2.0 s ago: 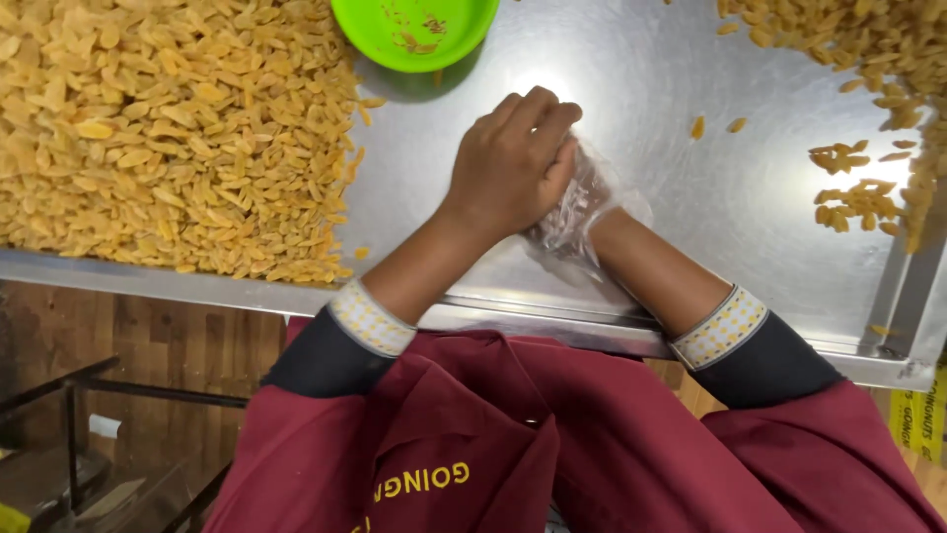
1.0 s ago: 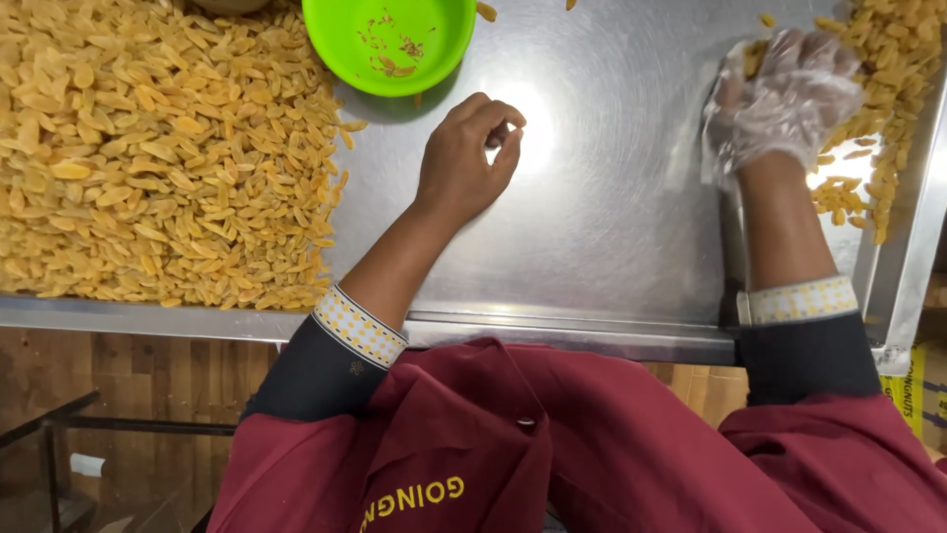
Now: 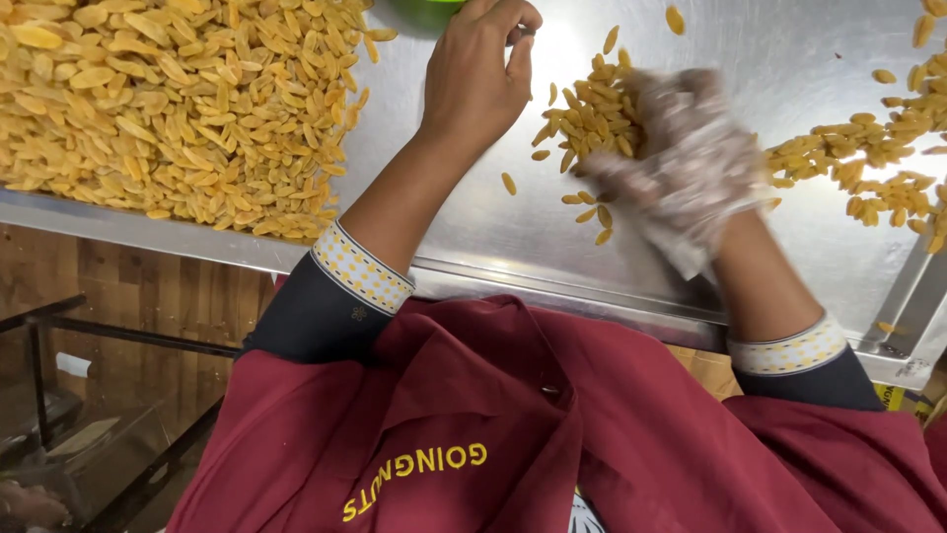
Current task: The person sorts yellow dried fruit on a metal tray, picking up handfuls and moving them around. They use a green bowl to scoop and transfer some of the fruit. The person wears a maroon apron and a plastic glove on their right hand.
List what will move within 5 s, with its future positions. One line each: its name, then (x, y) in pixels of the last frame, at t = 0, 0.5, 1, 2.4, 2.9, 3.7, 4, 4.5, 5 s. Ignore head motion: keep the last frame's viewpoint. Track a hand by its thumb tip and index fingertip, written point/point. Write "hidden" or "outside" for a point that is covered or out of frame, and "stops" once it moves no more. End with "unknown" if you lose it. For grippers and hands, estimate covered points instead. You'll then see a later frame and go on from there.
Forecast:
handful of yellow raisins: (610, 126) (622, 178) (599, 176) (599, 176) (599, 176) (636, 164) (610, 171) (600, 155) (586, 166)
left hand: (520, 46)/(531, 37) (532, 54)/(546, 45) (551, 60)/(559, 44) (600, 72)/(612, 67) unknown
right hand: (581, 161)/(622, 85) (624, 163)/(659, 139) (883, 70)/(863, 38) (649, 120)/(634, 99) (774, 76)/outside (724, 117)/(704, 107) (607, 227)/(634, 132) (705, 99)/(704, 93) (708, 16)/(702, 36)

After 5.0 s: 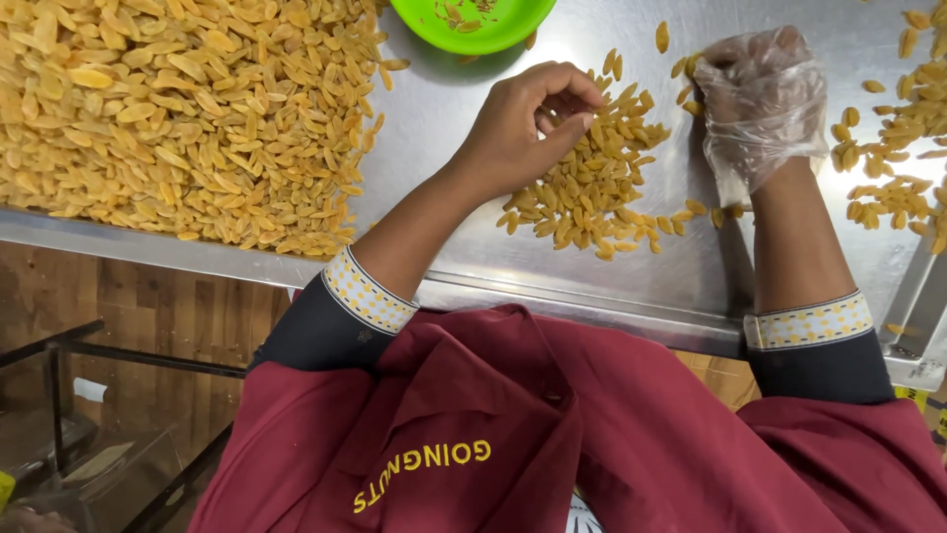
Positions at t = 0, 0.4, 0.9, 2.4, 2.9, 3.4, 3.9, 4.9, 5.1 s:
green plastic bowl: (472, 15) (472, 15) (472, 15) (472, 15) (495, 6) stops
handful of yellow raisins: (592, 178) (592, 178) (592, 178) (592, 178) (596, 177) (616, 160) (629, 152) (604, 165) (602, 160)
left hand: (584, 119)/(597, 114) (604, 139)/(624, 89) (603, 163)/(615, 120) unknown
right hand: (699, 50)/(693, 67) (653, 123)/(649, 131) (638, 132)/(650, 132) (667, 107)/(667, 120) (597, 167)/(636, 83) (618, 140)/(598, 129) (743, 66)/(747, 44) (712, 110)/(729, 77) (702, 142)/(708, 149)

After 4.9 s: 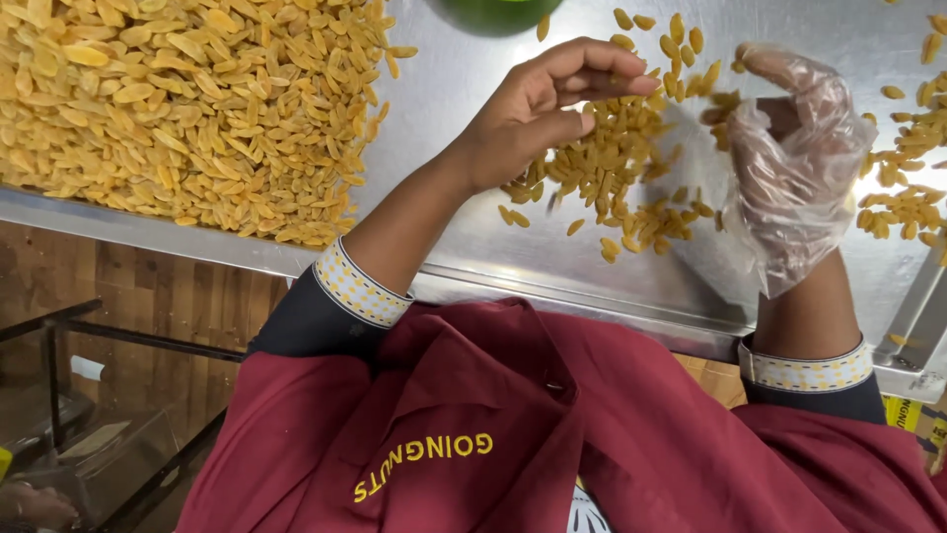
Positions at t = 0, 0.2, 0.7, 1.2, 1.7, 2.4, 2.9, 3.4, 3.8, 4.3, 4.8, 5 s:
handful of yellow raisins: (618, 155) (614, 150) (612, 147) (623, 113) (601, 155) (650, 160) (640, 159) (635, 137) (615, 153) (618, 183) (659, 173) (652, 172)
left hand: (592, 121)/(633, 71) (557, 85)/(568, 81) (561, 194)/(611, 118) (558, 111)/(610, 83) (544, 69)/(563, 63) (539, 77)/(543, 59) (566, 169)/(562, 89) (588, 132)/(640, 81) (557, 78)/(595, 48) (540, 80)/(545, 58) (526, 213)/(523, 144) (527, 229)/(544, 159)
right hand: (732, 100)/(752, 66) (717, 134)/(723, 141) (586, 200)/(597, 180) (670, 98)/(698, 42) (571, 150)/(568, 153) (827, 112)/(788, 120) (669, 236)/(672, 138) (704, 141)/(717, 80) (663, 126)/(677, 73) (676, 218)/(645, 174) (766, 98)/(778, 82) (681, 209)/(744, 167)

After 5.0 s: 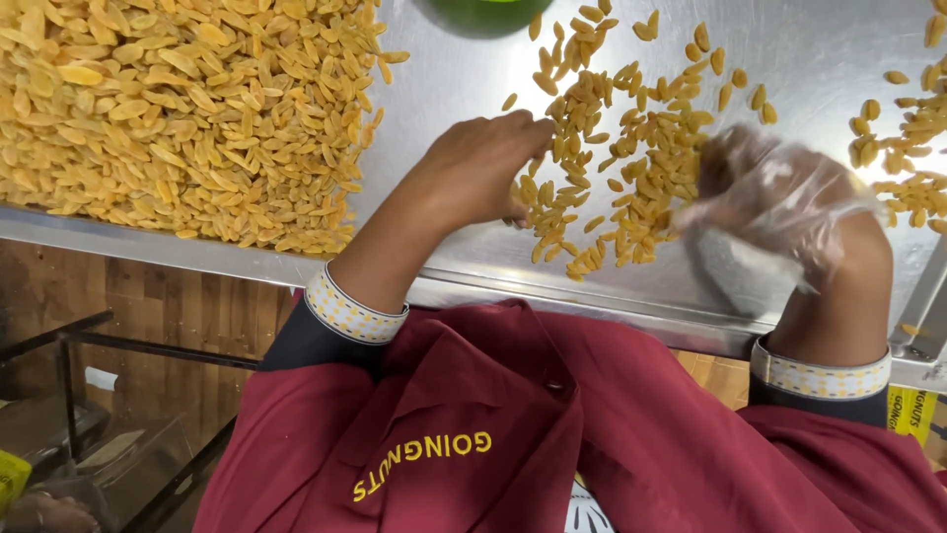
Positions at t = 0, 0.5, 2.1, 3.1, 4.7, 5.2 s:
handful of yellow raisins: (644, 170) (602, 176) (556, 173) (639, 136) (559, 163) (650, 167)
left hand: (520, 231)/(533, 161) (575, 194)/(605, 157) (508, 75)/(520, 51) (556, 157)/(537, 80) (518, 60)/(525, 64) (526, 74)/(533, 70)
right hand: (675, 207)/(735, 162) (630, 185)/(642, 167) (567, 183)/(534, 164) (663, 142)/(684, 131) (533, 238)/(523, 137) (735, 80)/(716, 95)

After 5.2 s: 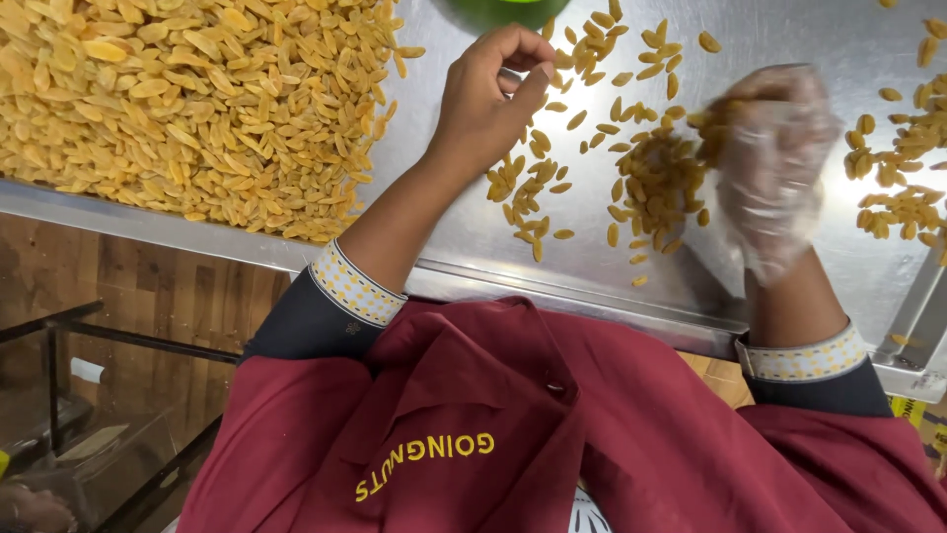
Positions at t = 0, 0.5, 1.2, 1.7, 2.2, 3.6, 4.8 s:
handful of yellow raisins: (666, 170) (653, 164) (636, 155) (618, 157) (595, 174) (579, 168) (620, 174)
left hand: (545, 71)/(552, 68) (557, 119)/(529, 62) (603, 161)/(624, 130) (542, 97)/(562, 16) (570, 140)/(612, 113) (539, 56)/(586, 13) (469, 172)/(467, 137)
right hand: (757, 86)/(737, 100) (758, 93)/(751, 87) (658, 178)/(667, 122) (770, 43)/(782, 23) (616, 167)/(600, 136) (590, 195)/(621, 87) (674, 105)/(689, 67)

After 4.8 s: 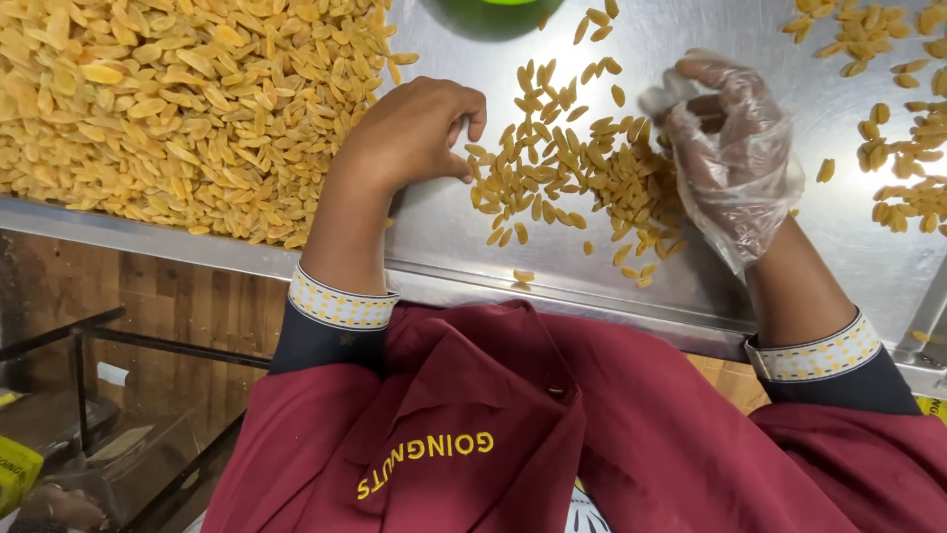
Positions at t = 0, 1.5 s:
left hand: (467, 178)/(464, 144) (599, 160)/(601, 161)
right hand: (667, 108)/(681, 71) (617, 150)/(620, 145)

